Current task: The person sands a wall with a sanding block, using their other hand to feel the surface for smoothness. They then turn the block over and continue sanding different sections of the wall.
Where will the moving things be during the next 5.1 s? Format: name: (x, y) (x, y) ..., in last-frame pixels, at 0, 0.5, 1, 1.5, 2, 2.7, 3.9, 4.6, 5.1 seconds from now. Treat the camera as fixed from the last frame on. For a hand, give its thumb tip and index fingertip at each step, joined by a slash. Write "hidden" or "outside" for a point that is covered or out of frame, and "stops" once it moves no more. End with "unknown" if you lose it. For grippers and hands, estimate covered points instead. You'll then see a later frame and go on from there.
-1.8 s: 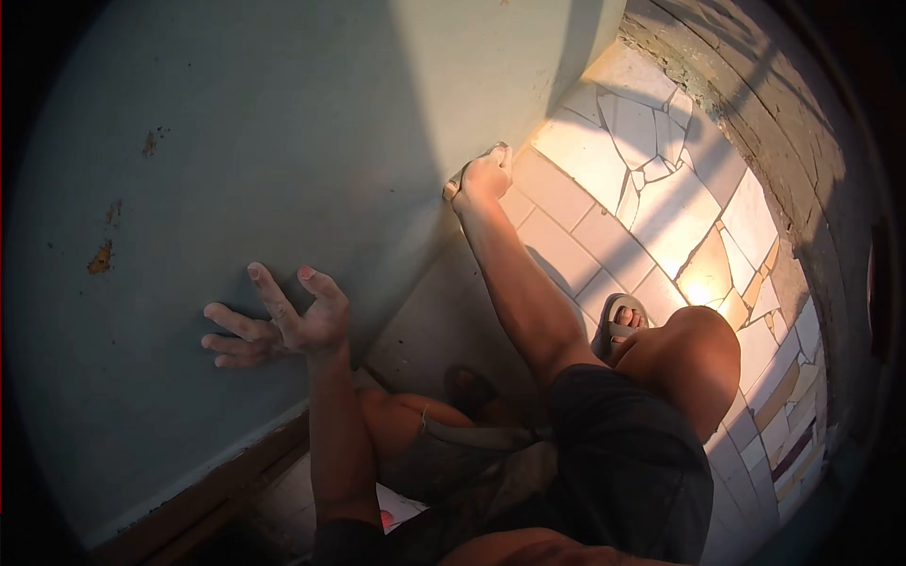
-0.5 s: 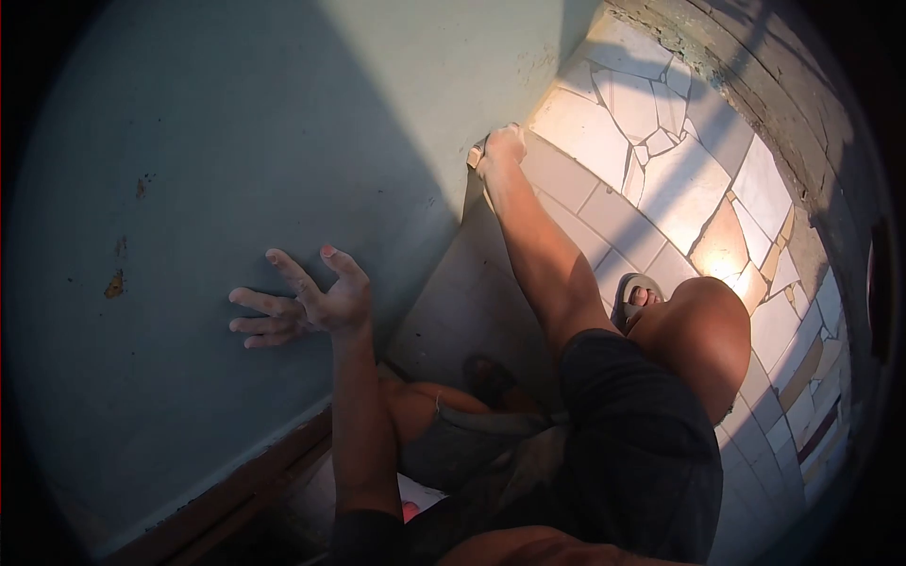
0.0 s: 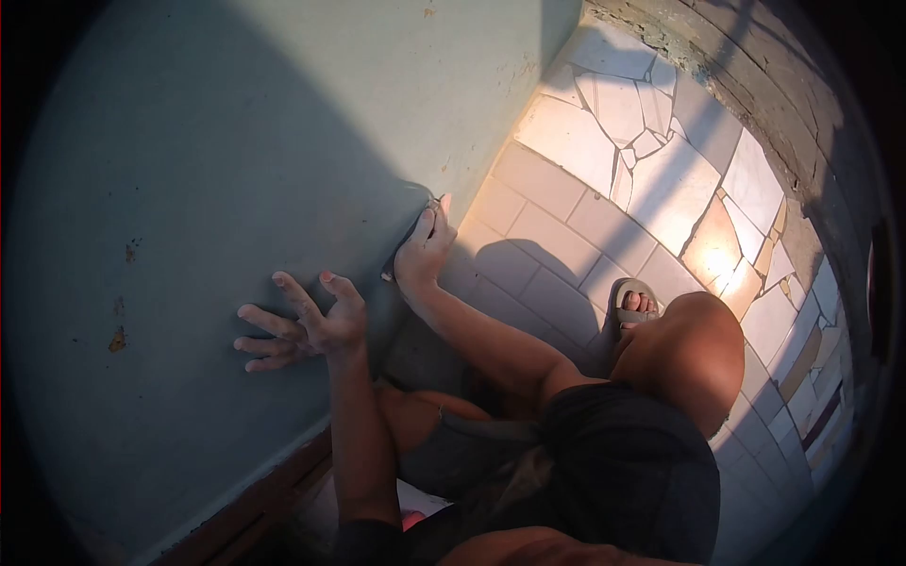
dark sanding block: (409, 239) (431, 199) (419, 225) (381, 272) (245, 403) (251, 402) (358, 293) (363, 132) (362, 176)
left hand: (325, 271)/(272, 267) (332, 270)/(279, 263) (442, 239)/(415, 190) (345, 301)/(360, 225) (243, 419)/(227, 387) (286, 417)/(250, 413) (267, 352)/(220, 362) (280, 362)/(228, 364) (277, 351)/(221, 359)
right hand: (436, 195)/(453, 174) (458, 165)/(470, 160) (435, 195)/(445, 174) (384, 223)/(366, 239) (323, 268)/(296, 270) (273, 392)/(230, 376) (345, 290)/(364, 264) (318, 204)/(357, 174) (340, 227)/(373, 198)

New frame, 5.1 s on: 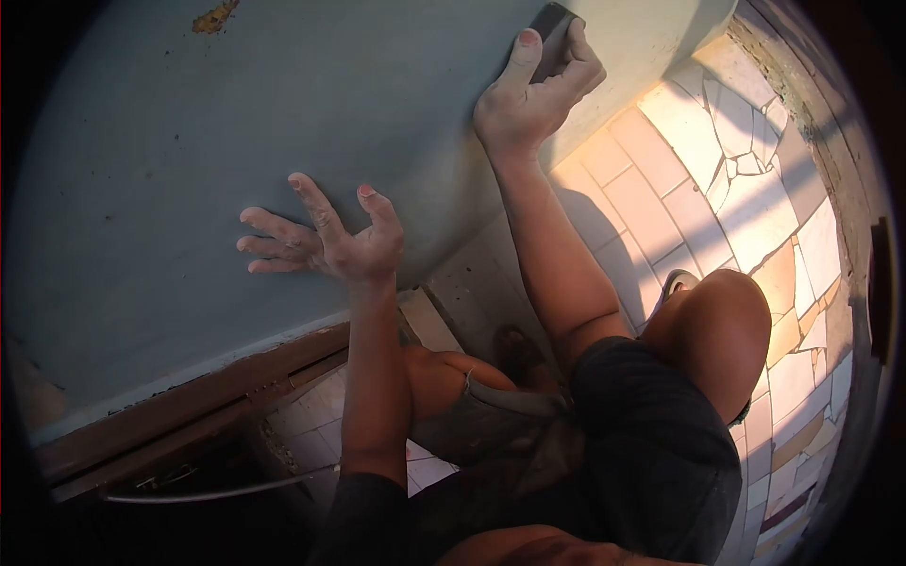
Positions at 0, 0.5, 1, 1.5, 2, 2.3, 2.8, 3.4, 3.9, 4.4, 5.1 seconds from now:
dark sanding block: (544, 45) (468, 180) (446, 206) (460, 125) outside (438, 144) outside outside hidden (168, 141) (151, 262)
left hand: (360, 190)/(291, 169) (365, 182)/(296, 168) (352, 184)/(281, 177) (348, 212)/(285, 201) (330, 230)/(274, 199) (327, 211)/(271, 193) unknown
right hand: (496, 83)/(544, 70) (449, 178)/(478, 161) (431, 195)/(460, 178) (438, 136)/(471, 104) (510, 44)/(560, 16) (423, 160)/(441, 128) outside outside unknown

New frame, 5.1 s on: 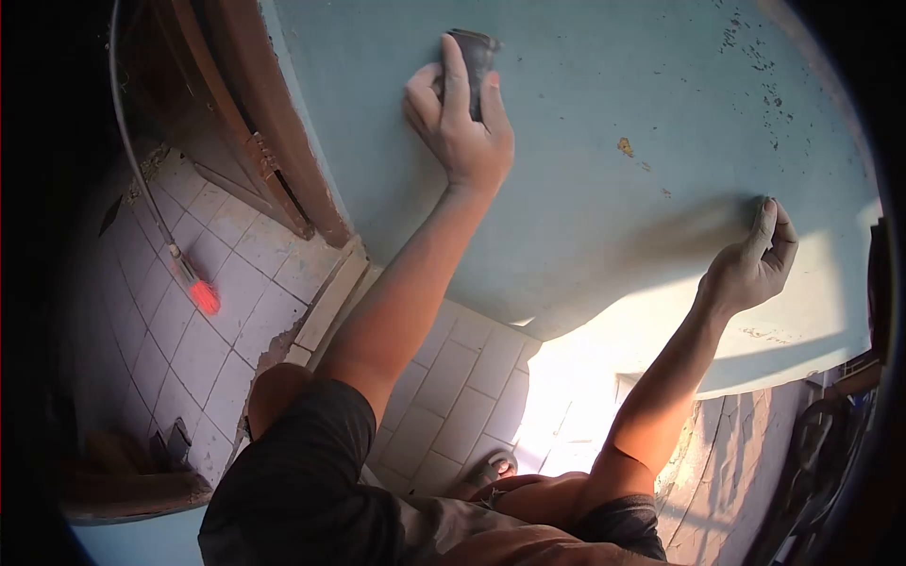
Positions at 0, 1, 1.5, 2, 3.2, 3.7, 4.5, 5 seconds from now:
dark sanding block: (466, 75) (478, 145) (344, 52) (344, 84) (384, 130) (422, 168) (429, 106) (426, 54)
left hand: (494, 80)/(451, 41) (496, 160)/(482, 124) (368, 48)/(333, 25) (383, 96)/(351, 73) (410, 132)/(370, 112) (448, 175)/(408, 153) (418, 109)/(442, 87) (358, 44)/(357, 26)
right hand: (771, 203)/(770, 202) (555, 101)/(610, 50) (576, 158)/(624, 118) (539, 132)/(597, 88) (493, 146)/(519, 104) (481, 153)/(507, 111) (418, 111)/(458, 50) (436, 73)/(407, 57)

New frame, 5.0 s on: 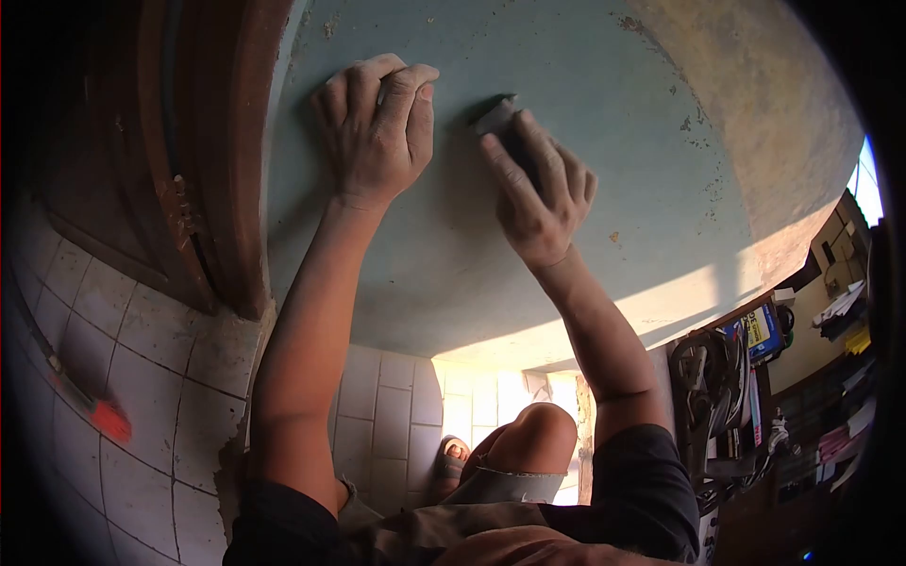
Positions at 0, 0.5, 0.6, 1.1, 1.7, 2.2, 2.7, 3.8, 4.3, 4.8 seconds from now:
dark sanding block: (512, 141) (461, 222) (521, 140) (594, 50) (656, 47) (562, 138) (501, 202) (733, 111) (706, 159) (632, 178)
left hand: (424, 89)/(431, 65) (405, 93)/(417, 64) (398, 94)/(413, 64) (390, 93)/(405, 69) (374, 92)/(392, 68) (378, 100)/(387, 71) (386, 104)/(387, 68) (385, 107)/(387, 73) (409, 109)/(401, 68) (422, 105)/(414, 54)
right hand: (512, 164)/(493, 138) (467, 238)/(440, 236) (531, 159)/(502, 145) (579, 64)/(596, 19) (633, 42)/(679, 27) (551, 152)/(573, 119) (506, 217)/(497, 190) (689, 98)/(726, 83) (691, 149)/(724, 151) (615, 180)/(648, 167)

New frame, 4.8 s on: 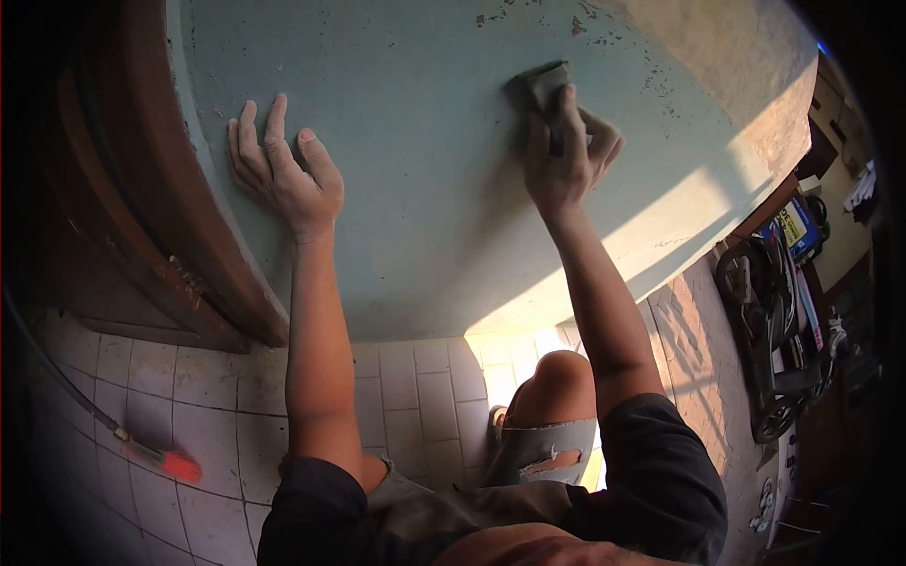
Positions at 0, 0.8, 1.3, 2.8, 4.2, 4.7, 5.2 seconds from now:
dark sanding block: (552, 105) (504, 216) (432, 171) (394, 102) (424, 164) (460, 208) (352, 188)
left hand: (312, 133)/(287, 97) (417, 186)/(415, 154) (425, 154)/(349, 94) (414, 108)/(384, 71) (441, 170)/(427, 145) (470, 216)/(484, 199) (373, 190)/(344, 174)
right hand: (538, 114)/(561, 87) (526, 207)/(502, 185) (556, 219)/(502, 218) (643, 100)/(680, 98) (592, 84)/(635, 73) (548, 84)/(607, 67) (522, 94)/(576, 64)

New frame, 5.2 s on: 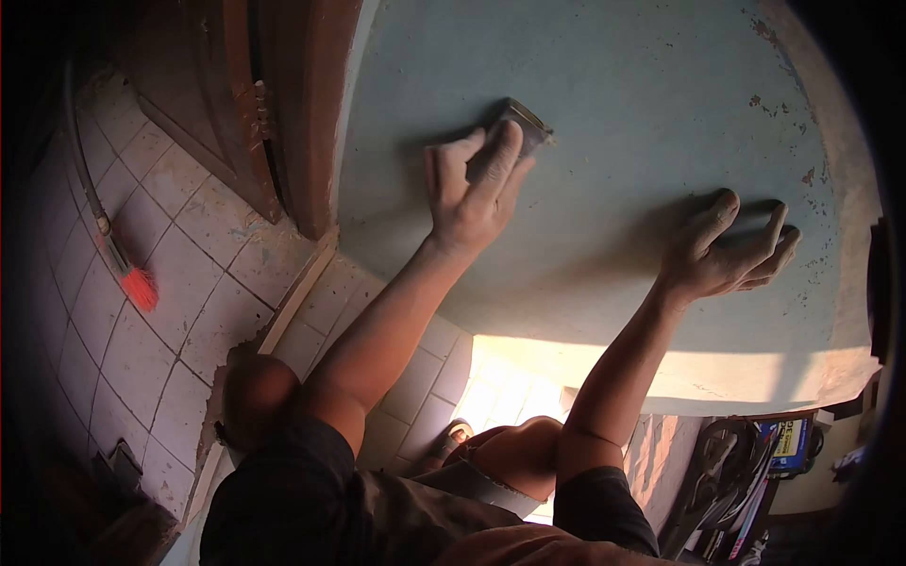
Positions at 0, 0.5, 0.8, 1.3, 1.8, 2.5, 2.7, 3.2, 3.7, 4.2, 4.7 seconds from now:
dark sanding block: (505, 143) (425, 104) (521, 123) (461, 39) (428, 111) (497, 126) (551, 227) (568, 243) (541, 143) (471, 104) (586, 250)
left hand: (521, 160)/(512, 124) (518, 153)/(486, 112) (544, 139)/(535, 90) (562, 137)/(556, 88) (467, 114)/(421, 81) (528, 150)/(519, 112) (553, 239)/(576, 226) (562, 251)/(593, 249) (548, 160)/(570, 133) (538, 152)/(532, 112) (581, 262)/(608, 248)
right hand: (728, 191)/(780, 205) (725, 189)/(775, 204) (740, 211)/(780, 215) (784, 259)/(811, 281) (760, 243)/(800, 259) (764, 242)/(798, 252) (768, 237)/(801, 249) (760, 228)/(792, 236) (753, 230)/(786, 237) (744, 220)/(785, 231) (742, 215)/(781, 226)

